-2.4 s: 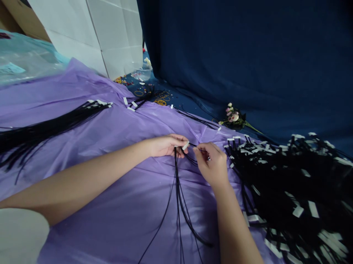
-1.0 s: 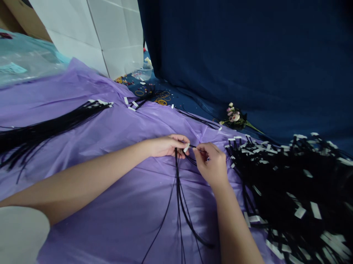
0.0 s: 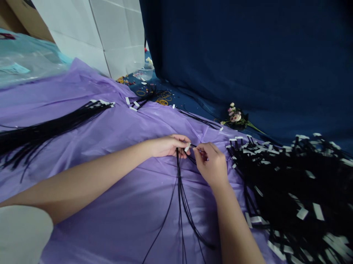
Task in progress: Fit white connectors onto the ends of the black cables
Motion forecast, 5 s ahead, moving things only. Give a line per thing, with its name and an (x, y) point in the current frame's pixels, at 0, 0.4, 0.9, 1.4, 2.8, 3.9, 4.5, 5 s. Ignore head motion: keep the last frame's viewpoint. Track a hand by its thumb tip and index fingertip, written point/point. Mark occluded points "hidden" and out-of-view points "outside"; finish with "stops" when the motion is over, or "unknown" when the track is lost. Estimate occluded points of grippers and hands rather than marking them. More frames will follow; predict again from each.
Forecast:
right hand: (197, 150)/(196, 152) (191, 154)/(186, 151) (185, 159)/(181, 161) (211, 140)/(210, 144) (203, 145)/(205, 151) (205, 143)/(207, 151) (203, 145)/(205, 154) (203, 146)/(205, 154)

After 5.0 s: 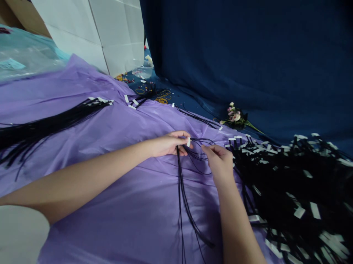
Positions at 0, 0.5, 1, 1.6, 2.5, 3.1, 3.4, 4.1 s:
left hand: (191, 141)/(190, 140) (191, 143)/(191, 144) (191, 146)/(189, 146) (191, 147)/(190, 148) (189, 132)/(186, 135) stops
right hand: (202, 145)/(204, 154) (199, 146)/(199, 147) (196, 149)/(195, 152) (195, 149)/(193, 153) (186, 156)/(186, 159) (181, 159)/(182, 164) (184, 158)/(184, 163) (213, 141)/(207, 141)

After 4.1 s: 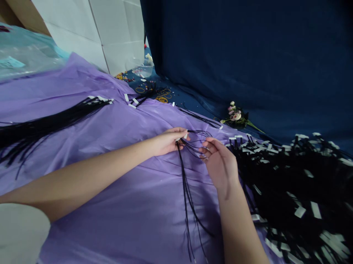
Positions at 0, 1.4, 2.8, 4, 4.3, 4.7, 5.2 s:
left hand: (190, 131)/(187, 135) (191, 133)/(189, 137) (191, 140)/(191, 141) (191, 136)/(187, 138) stops
right hand: (214, 140)/(208, 140) (197, 148)/(200, 160) (191, 148)/(190, 158) (190, 153)/(188, 152) (180, 163)/(180, 163) (183, 162)/(181, 164) (186, 161)/(184, 163)

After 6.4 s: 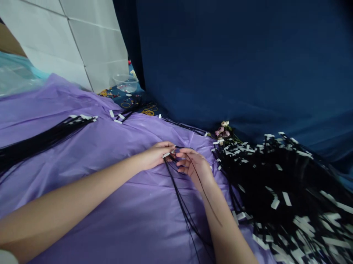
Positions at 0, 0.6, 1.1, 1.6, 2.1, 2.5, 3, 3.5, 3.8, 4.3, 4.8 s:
right hand: (186, 152)/(182, 151) (216, 142)/(210, 142) (213, 142)/(211, 142) (185, 154)/(184, 156) (184, 157)/(184, 161) (184, 157)/(184, 161) (185, 157)/(185, 162) (183, 158)/(181, 156) (182, 158)/(180, 159) (182, 158)/(178, 162) (184, 158)/(183, 156)

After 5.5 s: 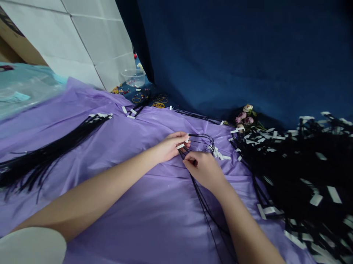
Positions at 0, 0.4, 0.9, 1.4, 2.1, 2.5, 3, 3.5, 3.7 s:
right hand: (187, 161)/(186, 165) (192, 154)/(190, 157) (198, 146)/(195, 147) (201, 145)/(198, 145) (200, 143)/(197, 145) (207, 138)/(203, 138) (207, 140)/(199, 137) (205, 143)/(200, 141) (207, 140)/(202, 138)

